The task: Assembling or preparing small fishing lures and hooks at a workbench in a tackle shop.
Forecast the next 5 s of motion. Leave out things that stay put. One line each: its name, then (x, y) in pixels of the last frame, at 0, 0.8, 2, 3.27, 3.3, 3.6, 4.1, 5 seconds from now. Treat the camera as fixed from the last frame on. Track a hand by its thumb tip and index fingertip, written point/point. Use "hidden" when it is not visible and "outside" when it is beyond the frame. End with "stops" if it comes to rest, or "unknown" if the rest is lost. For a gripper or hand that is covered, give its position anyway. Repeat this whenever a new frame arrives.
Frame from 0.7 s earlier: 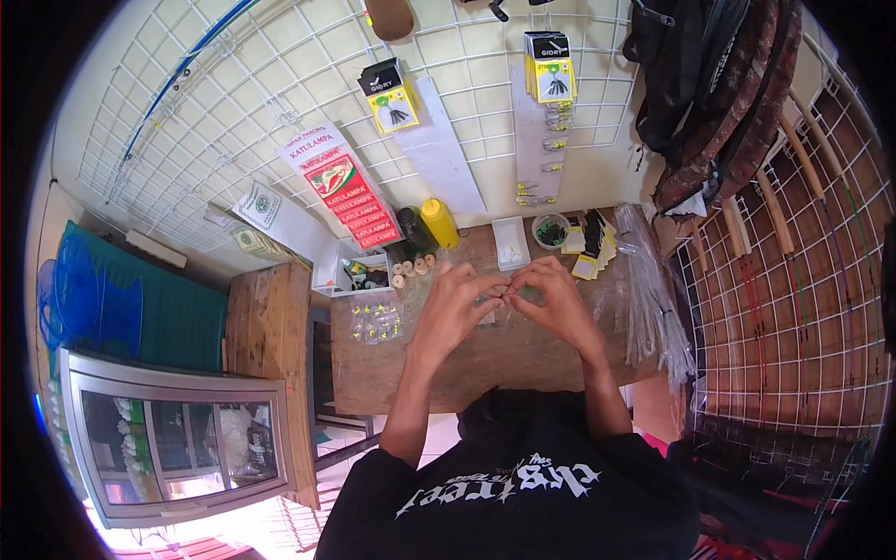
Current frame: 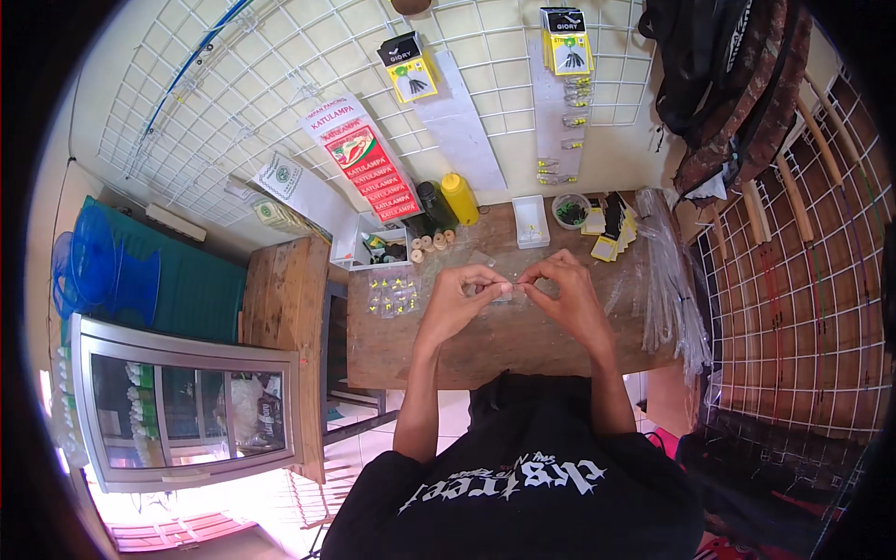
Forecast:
left hand: (506, 288)/(504, 287) (499, 268)/(508, 263) (500, 272)/(504, 271) (506, 282)/(510, 281) (506, 282)/(510, 281) (497, 274)/(499, 266) (511, 282)/(500, 261) (504, 282)/(489, 270)
right hand: (527, 290)/(526, 279) (517, 285)/(518, 272) (515, 289)/(518, 279) (516, 294)/(516, 290) stops

